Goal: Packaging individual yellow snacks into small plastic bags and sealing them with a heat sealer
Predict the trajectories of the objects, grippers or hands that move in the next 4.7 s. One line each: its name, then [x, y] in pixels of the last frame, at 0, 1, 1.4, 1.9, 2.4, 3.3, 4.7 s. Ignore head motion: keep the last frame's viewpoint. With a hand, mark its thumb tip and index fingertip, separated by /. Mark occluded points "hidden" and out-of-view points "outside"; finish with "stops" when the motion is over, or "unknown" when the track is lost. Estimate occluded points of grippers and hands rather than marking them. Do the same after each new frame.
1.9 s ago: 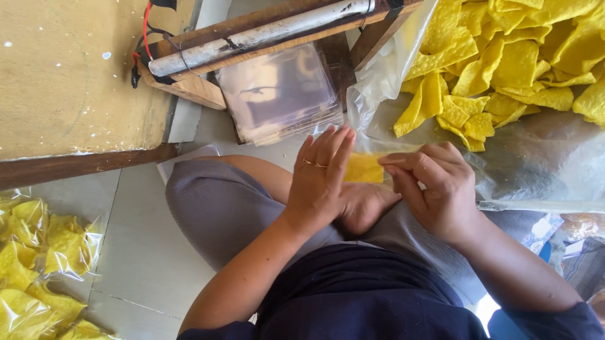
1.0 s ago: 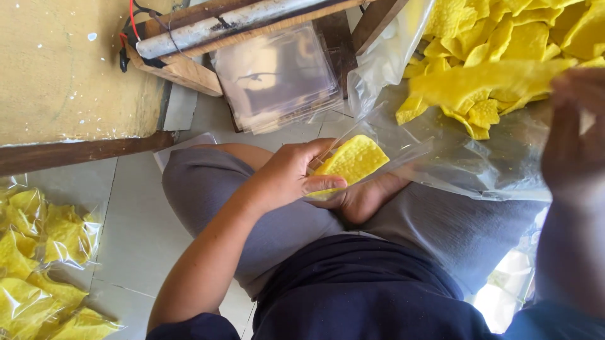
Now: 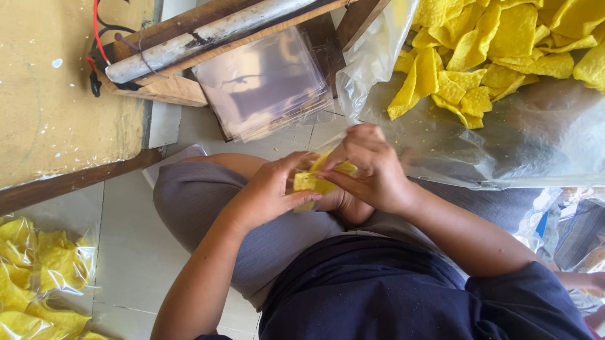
small clear plastic bag: [326, 170] [333, 157] [326, 157] [326, 157] [328, 159] [352, 149] [340, 136]
rectangular yellow cracker: [329, 174] [338, 157] [332, 156] [331, 155] [329, 158] [359, 151] [347, 135]
long yellow cracker: [312, 182] [331, 190] [328, 190] [330, 191] [332, 195] [341, 182] [332, 174]
left hand: [320, 198]/[317, 154] [328, 178]/[323, 151] [322, 178]/[316, 151] [324, 178]/[320, 153] [323, 180]/[320, 157] [341, 171]/[334, 140] [336, 167]/[322, 131]
right hand: [324, 172]/[327, 166] [433, 42]/outside [445, 48]/[457, 14] [438, 46]/[447, 13] [411, 52]/[410, 47] [449, 21]/[448, 9] [500, 65]/[497, 68]

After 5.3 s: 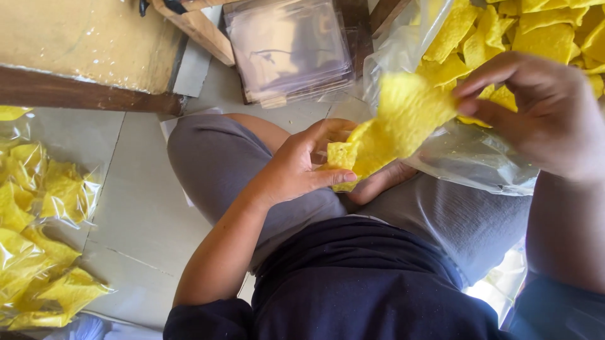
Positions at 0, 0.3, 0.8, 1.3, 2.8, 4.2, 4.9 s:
small clear plastic bag: [369, 151] [373, 151] [338, 139] [326, 104] [328, 36] [327, 38] [200, 159]
long yellow cracker: [342, 158] [342, 165] hidden hidden hidden [311, 70] hidden
broad yellow cracker: [408, 113] [384, 138] [344, 140] [329, 100] [329, 34] [329, 27] [209, 153]
left hand: [353, 177]/[355, 127] [354, 187]/[357, 135] [342, 169]/[339, 118] [319, 175]/[304, 71] [276, 42]/[276, 46] [254, 1]/[259, 9] [109, 144]/[110, 133]
right hand: [469, 94]/[475, 73] [431, 139]/[410, 122] [355, 133]/[359, 132] [381, 105]/[379, 97] [379, 1]/[385, 9] outside [357, 95]/[357, 95]

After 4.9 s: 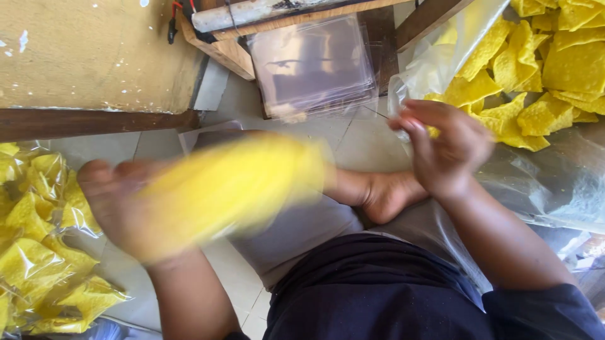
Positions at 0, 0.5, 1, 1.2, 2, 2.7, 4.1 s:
small clear plastic bag: hidden [314, 74] [313, 73] [338, 116] [400, 168] [369, 136] [399, 121]
left hand: [144, 184]/[146, 171] [209, 127]/[219, 110] [319, 144]/[318, 115] [313, 144]/[318, 127] [396, 176]/[389, 173] [358, 137]/[361, 130] [432, 137]/[443, 101]
right hand: [394, 129]/[393, 127] [336, 111]/[332, 92] [338, 113]/[338, 113] [388, 141]/[373, 136] [421, 177]/[420, 173] [469, 68]/[520, 7] [442, 161]/[446, 156]

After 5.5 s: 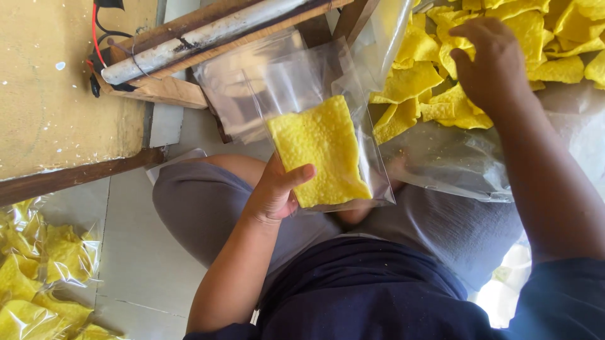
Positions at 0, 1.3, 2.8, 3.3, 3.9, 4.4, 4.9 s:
small clear plastic bag: [321, 132] [378, 192] [339, 130] [353, 143] [332, 172] [323, 147] [313, 141]
square yellow cracker: [320, 154] [368, 212] [331, 149] [340, 160] [316, 191] [304, 171] hidden
curled yellow cracker: hidden [393, 154] [347, 137] [356, 145] hidden hidden hidden
wavy yellow cracker: hidden hidden [497, 83] [477, 37] [352, 169] [320, 150] [321, 137]
left hand: [313, 173]/[321, 128] [371, 219]/[376, 180] [330, 163]/[330, 123] [342, 187]/[330, 122] [316, 213]/[308, 146] [310, 194]/[305, 132] [267, 171]/[260, 150]
right hand: [450, 55]/[447, 33] [411, 134]/[403, 123] [476, 105]/[484, 83] [517, 41]/[503, 35] [392, 169]/[363, 156] [381, 163]/[352, 130] [360, 160]/[363, 153]

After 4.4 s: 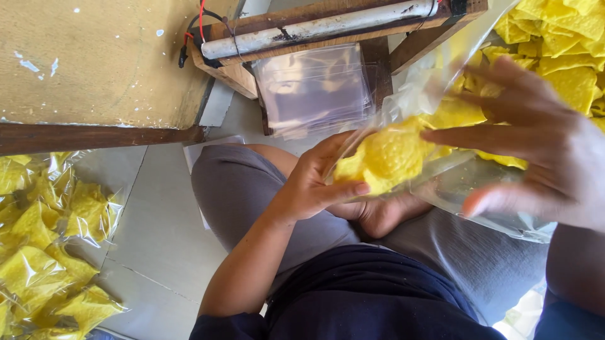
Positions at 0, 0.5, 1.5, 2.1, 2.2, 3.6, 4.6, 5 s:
small clear plastic bag: [388, 151] [386, 142] [345, 115] [353, 94] [355, 93] [355, 93] [351, 104] [380, 174]
square yellow cracker: [364, 170] hidden hidden [334, 110] [334, 110] [332, 109] [330, 121] hidden
wavy yellow cracker: [395, 151] [395, 140] [349, 114] [370, 80] [372, 80] [369, 81] [366, 94] [377, 133]
left hand: [367, 192]/[371, 135] [332, 163]/[332, 141] [295, 123]/[295, 113] [293, 61]/[293, 59] [292, 60]/[294, 58] [289, 61]/[291, 59] [284, 88]/[286, 83] [358, 197]/[359, 196]
right hand: [457, 172]/[431, 138] [431, 167]/[434, 161] [400, 112]/[399, 105] [415, 33]/[421, 42] [416, 32]/[422, 41] [415, 33]/[420, 40] [431, 48]/[425, 53] [368, 213]/[405, 174]

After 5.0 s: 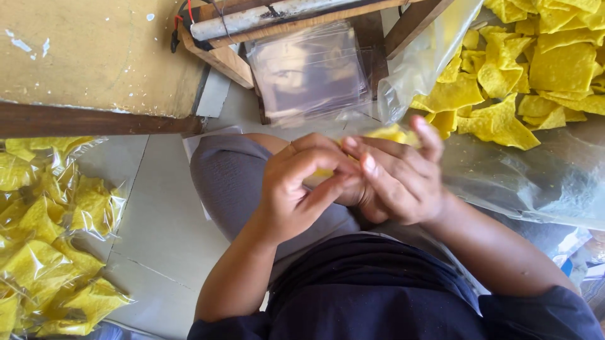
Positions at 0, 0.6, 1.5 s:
small clear plastic bag: [369, 146] [379, 187] [281, 187]
wavy yellow cracker: [366, 108] [386, 181] [292, 186]
left hand: [347, 170]/[349, 169] [340, 216]/[342, 208] [261, 230]/[248, 187]
right hand: [360, 188]/[393, 144] [410, 201]/[410, 172] [364, 198]/[361, 150]

